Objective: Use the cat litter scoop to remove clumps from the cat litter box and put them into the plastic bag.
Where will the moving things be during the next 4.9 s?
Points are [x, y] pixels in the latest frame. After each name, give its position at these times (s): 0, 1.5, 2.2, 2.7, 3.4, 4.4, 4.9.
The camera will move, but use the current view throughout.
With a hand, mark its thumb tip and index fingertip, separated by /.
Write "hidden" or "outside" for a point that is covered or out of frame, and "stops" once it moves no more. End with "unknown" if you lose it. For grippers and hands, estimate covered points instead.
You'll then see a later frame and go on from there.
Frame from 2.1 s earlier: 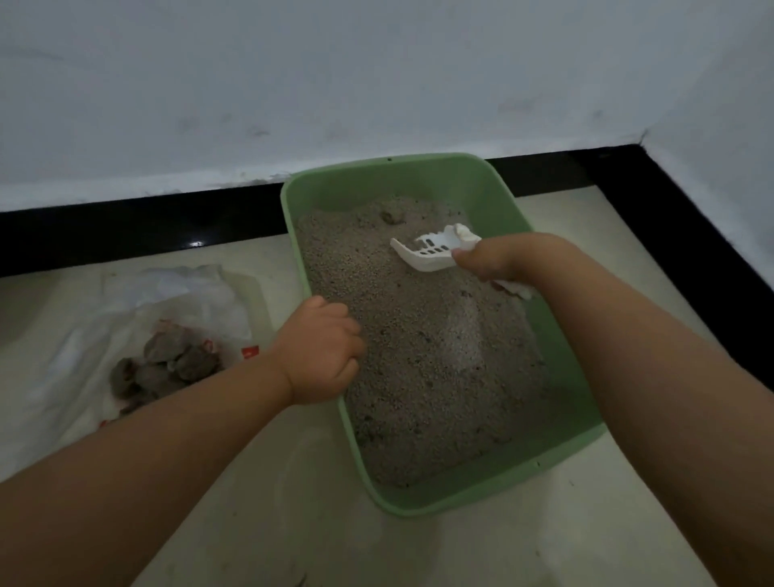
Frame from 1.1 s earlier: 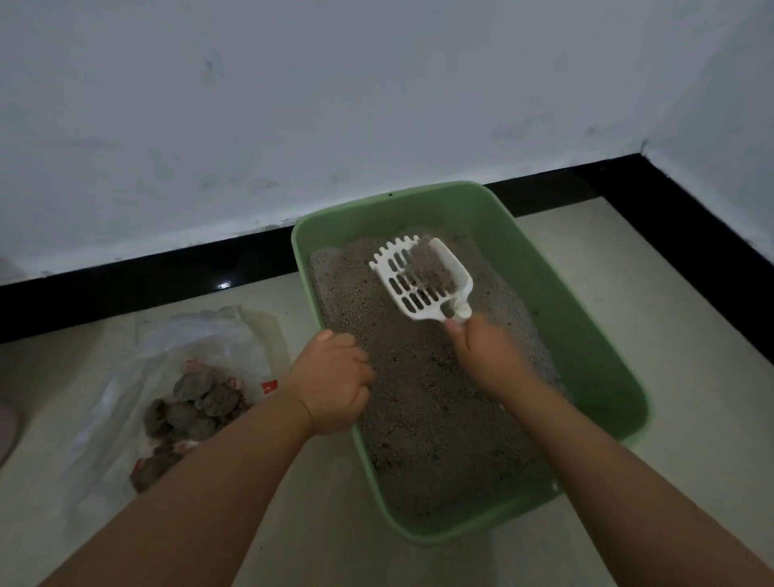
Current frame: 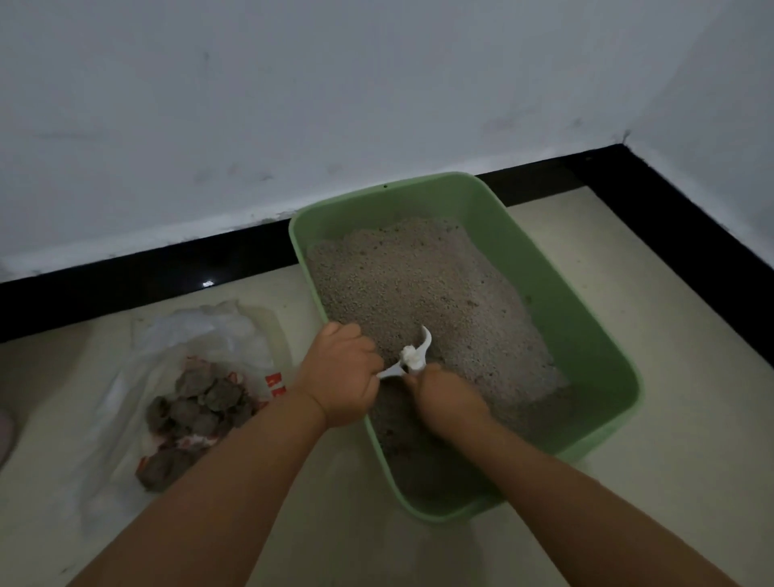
white slotted litter scoop: [408, 357] [490, 290] [501, 336] [383, 353] [357, 300] [425, 294] [442, 284]
translucent plastic bag with red print: [187, 405] [187, 405] [187, 405] [187, 405] [190, 429] [187, 409] [187, 409]
left hand: [377, 367]/[361, 379] [394, 426]/[373, 433] [393, 488]/[393, 479] [227, 428]/[226, 380] [163, 419]/[190, 391] [387, 368]/[365, 383] [376, 380]/[351, 399]
right hand: [411, 381]/[405, 352] [504, 324]/[515, 345] [514, 377]/[517, 403] [401, 394]/[409, 412] [393, 358]/[401, 372] [415, 306]/[423, 311] [442, 310]/[454, 323]

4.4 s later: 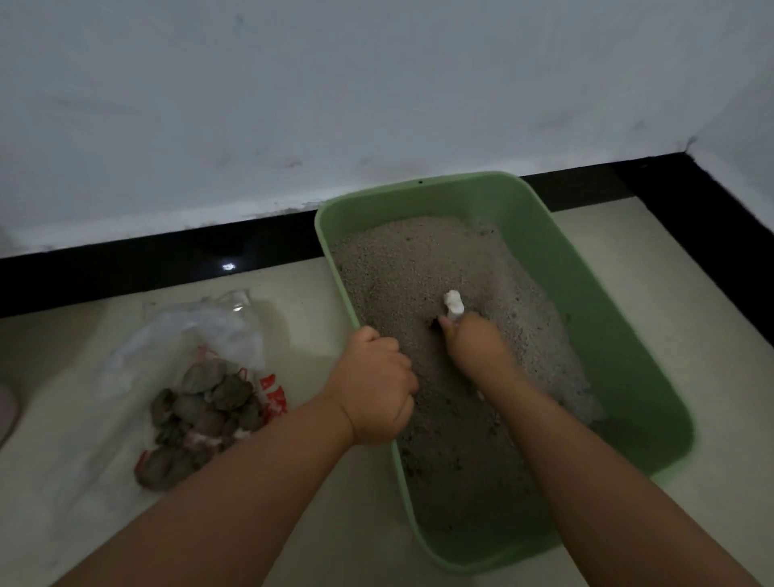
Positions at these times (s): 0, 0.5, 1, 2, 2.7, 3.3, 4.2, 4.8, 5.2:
white slotted litter scoop: [452, 303] [474, 295] [515, 314] [498, 454] [410, 343] [525, 326] [482, 448] [485, 384] [509, 329]
left hand: [409, 385]/[383, 398] [396, 397]/[367, 414] [410, 386]/[397, 379] [396, 386]/[373, 402] [392, 385]/[375, 398] [391, 386]/[369, 402] stops
right hand: [441, 315]/[448, 321] [473, 324]/[484, 339] [532, 359]/[538, 368] [522, 472]/[563, 470] [404, 368]/[414, 399] [548, 348]/[578, 377] [512, 468]/[539, 445] [517, 411]/[567, 425] [527, 365]/[570, 405]

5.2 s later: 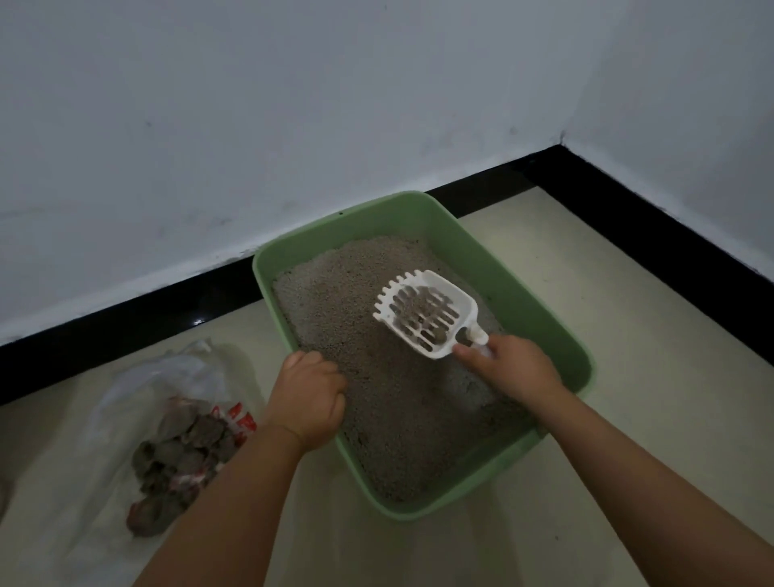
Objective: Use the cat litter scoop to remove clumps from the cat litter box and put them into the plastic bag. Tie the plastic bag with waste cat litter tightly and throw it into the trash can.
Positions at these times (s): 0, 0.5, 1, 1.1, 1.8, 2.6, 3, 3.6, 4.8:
white slotted litter scoop: [433, 318] [436, 347] outside outside [407, 500] [286, 574] stops
translucent plastic bag with red print: [169, 448] [169, 448] [170, 471] [158, 479] [143, 487] [142, 486] [117, 499] [77, 534] outside
left hand: [337, 390]/[326, 409] [336, 423]/[345, 401] [88, 532]/[54, 515] [75, 534]/[79, 529] [337, 476]/[343, 457] [88, 536]/[43, 513] [21, 539]/[34, 554] [28, 474]/[56, 497] outside
right hand: [451, 343]/[489, 367] [464, 350]/[488, 375] [261, 453]/[258, 438] [249, 453]/[249, 437] [489, 443]/[495, 430] [197, 380]/[224, 351] [171, 421]/[175, 444] [144, 383]/[176, 372] [226, 215]/[169, 298]

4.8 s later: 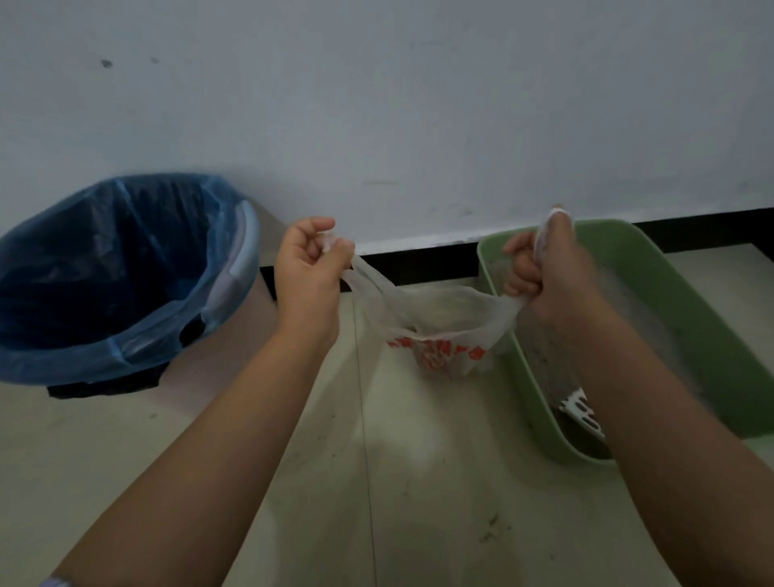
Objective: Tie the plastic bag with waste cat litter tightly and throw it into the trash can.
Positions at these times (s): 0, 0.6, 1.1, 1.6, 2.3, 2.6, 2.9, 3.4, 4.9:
translucent plastic bag with red print: [441, 333] [434, 376] [425, 376] [441, 372] [423, 422] [430, 426] [434, 411] [431, 402] [432, 425]
left hand: [345, 241]/[335, 221] [391, 328]/[406, 333] [382, 340]/[382, 325] [374, 293]/[394, 296] [412, 336]/[416, 372] [427, 386]/[413, 399] [417, 380]/[409, 376] [383, 356]/[396, 356] [433, 373]/[438, 396]
right hand: [548, 208]/[509, 249] [464, 382]/[454, 351] [448, 434]/[441, 399] [481, 316]/[490, 318] [423, 428]/[411, 401] [444, 408]/[445, 417] [440, 380]/[436, 373] [422, 385]/[443, 385] [446, 393]/[456, 409]

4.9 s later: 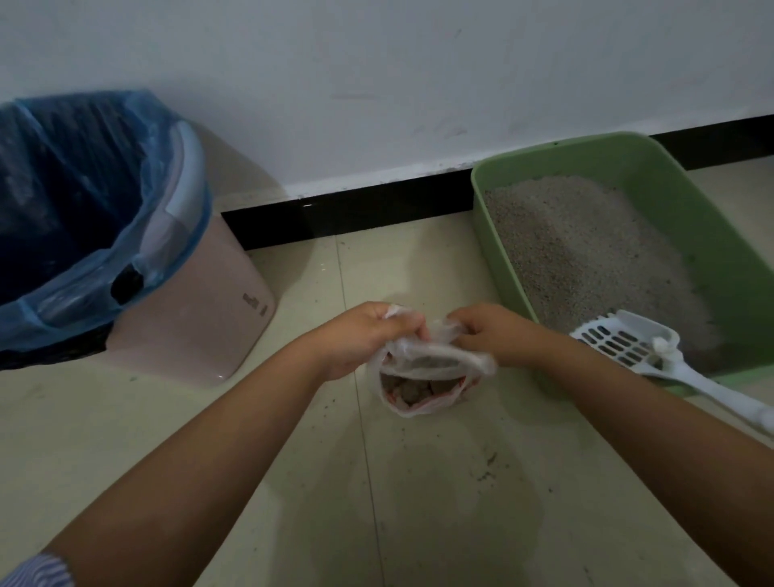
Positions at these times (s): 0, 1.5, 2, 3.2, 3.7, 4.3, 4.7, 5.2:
translucent plastic bag with red print: [423, 373] [423, 346] [420, 353] [435, 360] [445, 366] [424, 360] stops
left hand: [423, 317]/[430, 342] [375, 263]/[376, 304] [350, 323]/[323, 357] [420, 292]/[419, 307] [459, 341]/[433, 351] [426, 315]/[426, 335] [415, 313]/[423, 318] [413, 351]/[417, 345]
right hand: [439, 337]/[451, 354] [468, 223]/[463, 242] [492, 281]/[507, 307] [493, 348]/[487, 344] [515, 306]/[508, 308] [456, 326]/[462, 338] [458, 288]/[483, 312] [458, 344]/[435, 316]

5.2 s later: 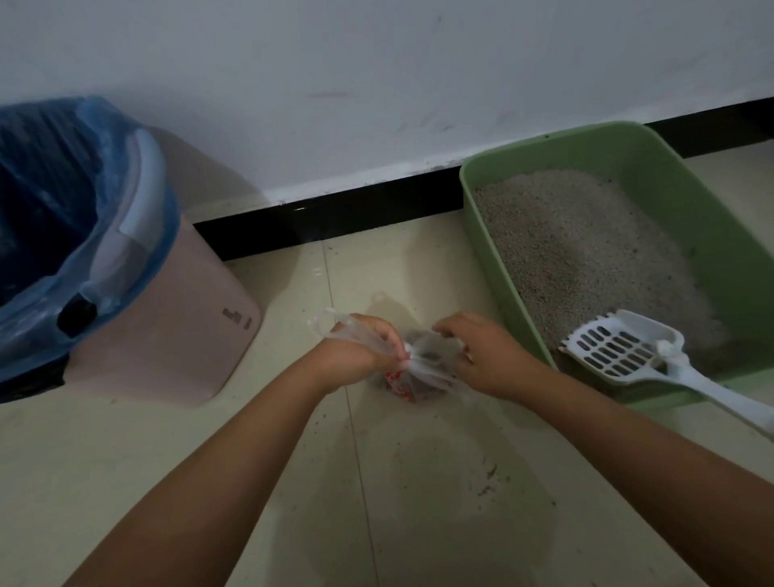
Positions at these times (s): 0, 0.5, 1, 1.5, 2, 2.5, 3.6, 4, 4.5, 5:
translucent plastic bag with red print: [417, 369] [410, 383] [420, 382] [417, 384] [422, 387] [412, 399] [67, 19] [17, 286] outside hidden
left hand: [404, 364]/[406, 359] [379, 323]/[381, 312] [393, 338]/[408, 323] [412, 334]/[410, 328] [378, 309]/[401, 335] [372, 350]/[369, 382] outside outside outside unknown
right hand: [451, 354]/[426, 325] [427, 365]/[438, 378] [445, 368]/[454, 370] [440, 376]/[467, 390] [423, 341]/[437, 360] [461, 412]/[464, 417] outside [20, 217]/[40, 239] outside unknown

